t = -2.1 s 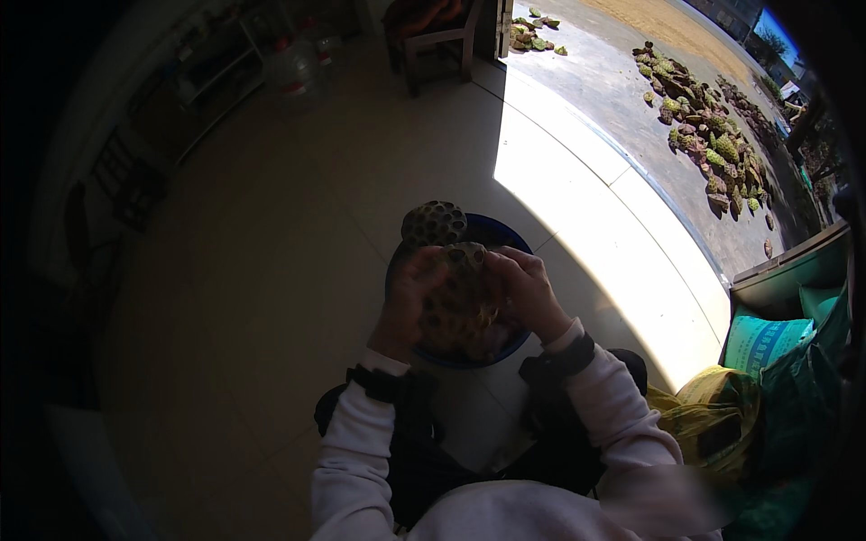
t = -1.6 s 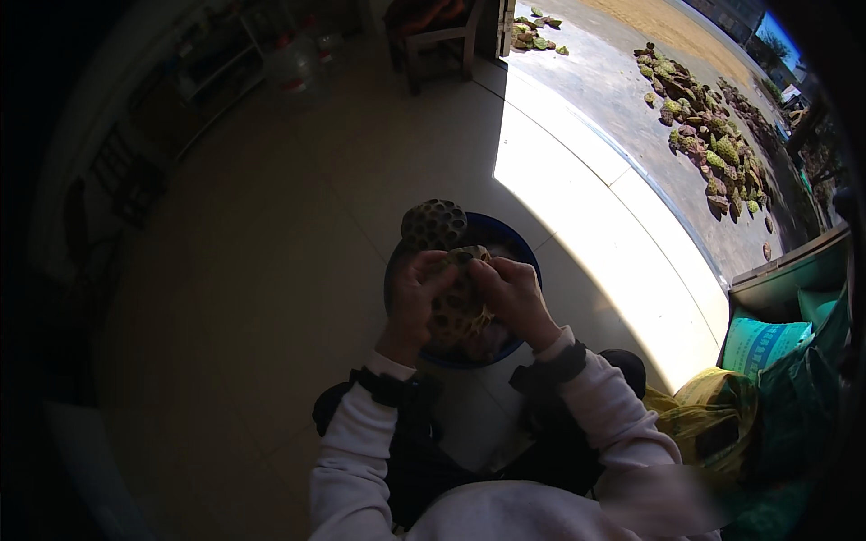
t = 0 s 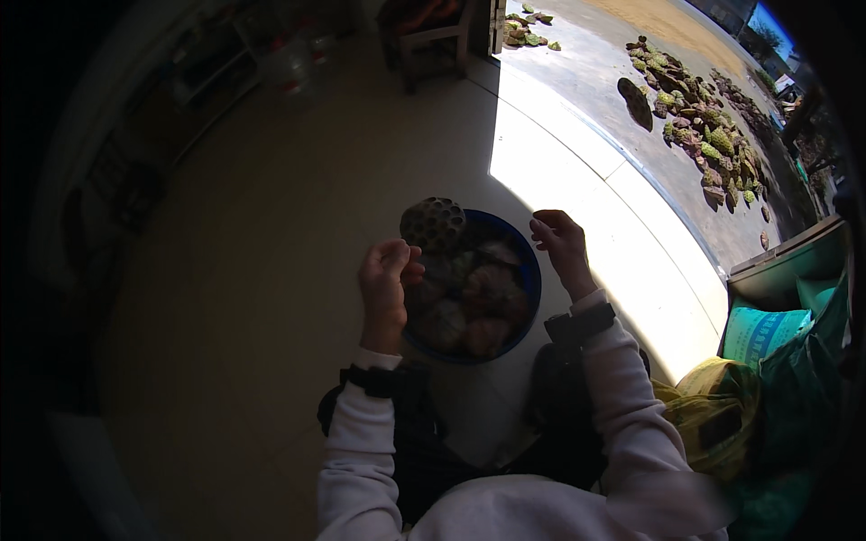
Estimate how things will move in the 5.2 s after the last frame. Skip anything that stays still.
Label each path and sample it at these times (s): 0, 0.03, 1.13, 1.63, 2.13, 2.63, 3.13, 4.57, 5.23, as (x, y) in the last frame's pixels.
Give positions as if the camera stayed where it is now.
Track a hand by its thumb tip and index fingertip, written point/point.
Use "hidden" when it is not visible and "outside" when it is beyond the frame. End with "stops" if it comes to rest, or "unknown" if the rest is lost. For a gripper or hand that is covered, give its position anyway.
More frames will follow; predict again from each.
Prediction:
green lotus pod: (498, 254) (498, 254) (465, 274) (469, 298) (460, 266) (470, 279) (468, 275) (453, 269) (468, 277)
left hand: (403, 243)/(403, 241) (406, 243)/(406, 241) (465, 274)/(448, 253) (479, 295)/(467, 260) (474, 281)/(443, 245) (483, 301)/(462, 250) (476, 289)/(454, 247) (457, 271)/(442, 249) (470, 283)/(459, 251)
right hand: (531, 223)/(533, 217) (524, 235)/(525, 226) (495, 266)/(491, 273) (497, 255)/(486, 274) (498, 259)/(492, 268) (486, 268)/(481, 276) (501, 253)/(499, 253) (508, 255)/(495, 275) (496, 260)/(490, 278)

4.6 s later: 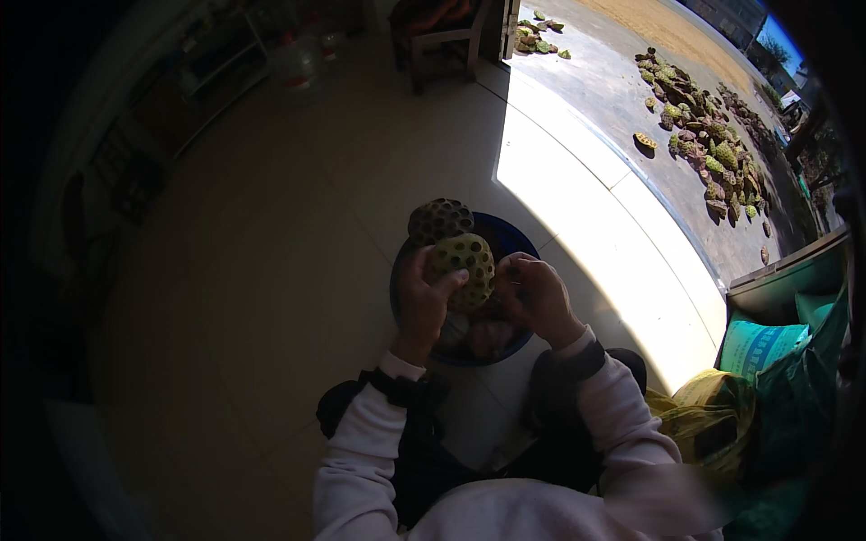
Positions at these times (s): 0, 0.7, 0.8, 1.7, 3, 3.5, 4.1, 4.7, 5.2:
green lotus pod: (460, 270) (475, 279) (475, 282) (464, 277) (480, 313) (476, 305) (429, 259) (630, 122) (630, 122)
left hand: (465, 272)/(450, 250) (477, 284)/(467, 252) (479, 286)/(470, 253) (472, 278)/(457, 248) (486, 298)/(484, 275) (477, 281)/(468, 254) (400, 244)/(391, 237) (406, 241)/(405, 239) (421, 247)/(422, 245)
right hand: (516, 258)/(503, 277) (505, 263)/(497, 280) (504, 263)/(498, 282) (514, 253)/(497, 276) (497, 278)/(495, 282) (492, 273)/(502, 284) (529, 240)/(509, 238) (592, 218)/(573, 213) (487, 339)/(487, 327)

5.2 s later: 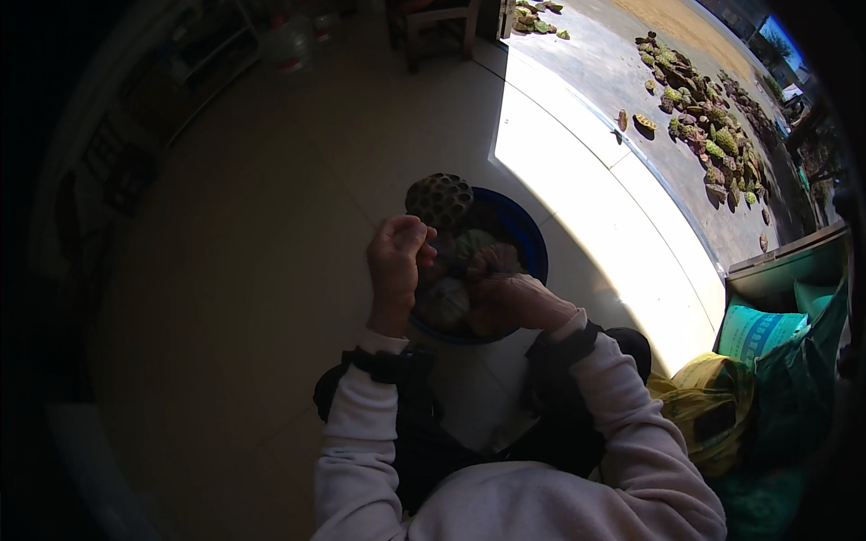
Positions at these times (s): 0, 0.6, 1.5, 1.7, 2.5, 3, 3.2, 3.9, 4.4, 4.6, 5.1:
small reddish-brown lotus pod: (487, 314) (463, 247) (476, 264) (481, 255) (482, 266) (480, 256) (481, 258) (478, 252) (452, 240) (432, 233) (613, 171)
left hand: (420, 222)/(420, 221) (467, 243)/(455, 221) (475, 255)/(468, 238) (474, 253)/(466, 237) (486, 265)/(479, 245) (482, 257)/(472, 240) (483, 260)/(474, 239) (477, 254)/(469, 235) (443, 234)/(439, 224) (428, 229)/(424, 221) (432, 228)/(434, 229)
right hand: (488, 317)/(487, 305) (510, 239)/(503, 237) (511, 234)/(504, 235) (505, 238)/(503, 241) (508, 241)/(498, 247) (502, 242)/(502, 249) (506, 240)/(500, 249) (495, 251)/(508, 243) (504, 238)/(501, 244) (498, 240)/(487, 243) (555, 214)/(554, 206)

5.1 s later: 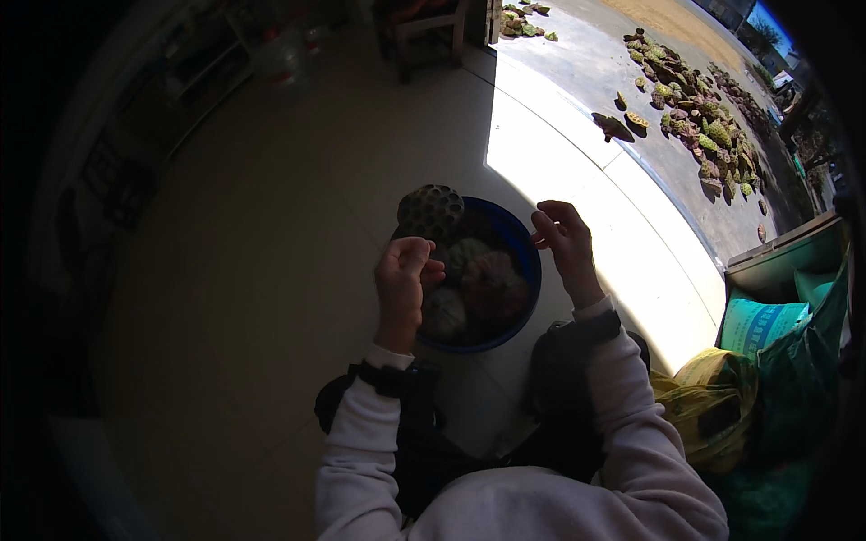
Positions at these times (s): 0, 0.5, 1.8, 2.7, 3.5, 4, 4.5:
large green and brown lotus pod: (494, 283) (491, 285) (464, 299) (454, 275) (462, 288) (459, 289) (451, 279)
left hand: (423, 240)/(425, 241) (425, 243)/(428, 244) (448, 291)/(444, 264) (429, 264)/(422, 248) (441, 281)/(441, 250) (446, 275)/(443, 250) (435, 260)/(431, 241)
right hand: (545, 221)/(545, 211) (503, 259)/(506, 266) (467, 282)/(482, 283) (474, 267)/(479, 264) (481, 264)/(464, 272) (476, 271)/(473, 272) (499, 258)/(492, 246)

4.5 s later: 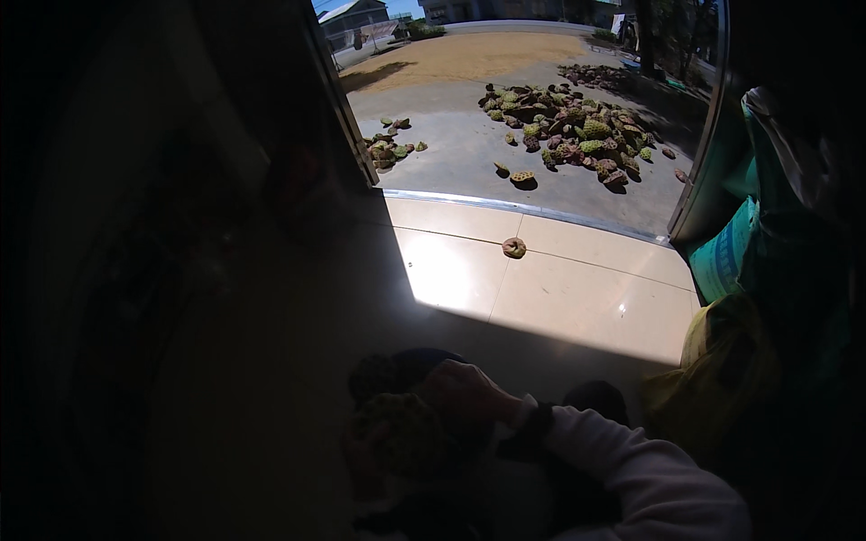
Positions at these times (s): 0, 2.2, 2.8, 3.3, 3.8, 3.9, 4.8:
large green and brown lotus pod: (399, 433) (416, 434) (415, 434) (418, 436) (415, 433) (415, 433) (408, 434)
left hand: (387, 421)/(380, 407) (393, 421)/(402, 408) (400, 420)/(387, 408) (410, 418)/(392, 410) (400, 416)/(391, 407) (398, 418)/(392, 407) (383, 428)/(376, 412)
right hand: (431, 398)/(422, 392) (416, 423)/(405, 407) (411, 409)/(405, 404) (412, 418)/(416, 413) (417, 413)/(416, 410) (419, 405)/(416, 411) (420, 391)/(414, 405)

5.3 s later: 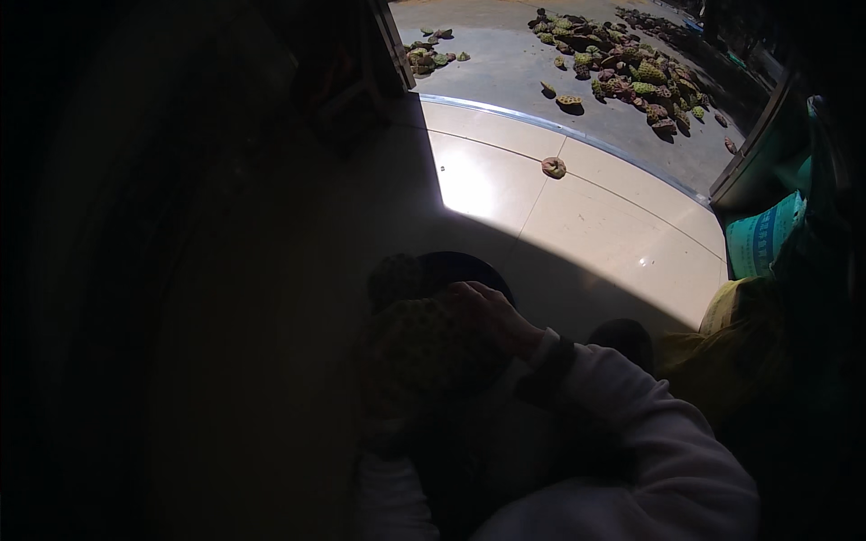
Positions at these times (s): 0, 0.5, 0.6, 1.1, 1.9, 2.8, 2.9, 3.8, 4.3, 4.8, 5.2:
large green and brown lotus pod: (414, 354) (439, 338) (438, 341) (445, 355) (448, 353) (438, 351) (440, 350) (439, 349) (436, 343) (428, 325) (441, 342)
left hand: (415, 353)/(404, 323) (422, 328)/(408, 310) (431, 332)/(411, 308) (436, 342)/(432, 325) (425, 336)/(423, 322) (424, 330)/(411, 312) (432, 335)/(415, 316) (437, 332)/(429, 319) (413, 322)/(401, 311) (428, 330)/(409, 309) (441, 337)/(427, 312)
right hand: (460, 290)/(443, 293) (457, 291)/(453, 303) (453, 294)/(451, 304) (441, 316)/(444, 331) (436, 313)/(436, 317) (437, 315)/(433, 319) (433, 322)/(439, 326) (438, 320)/(448, 320) (441, 312)/(442, 306) (455, 291)/(455, 290) (442, 310)/(452, 322)

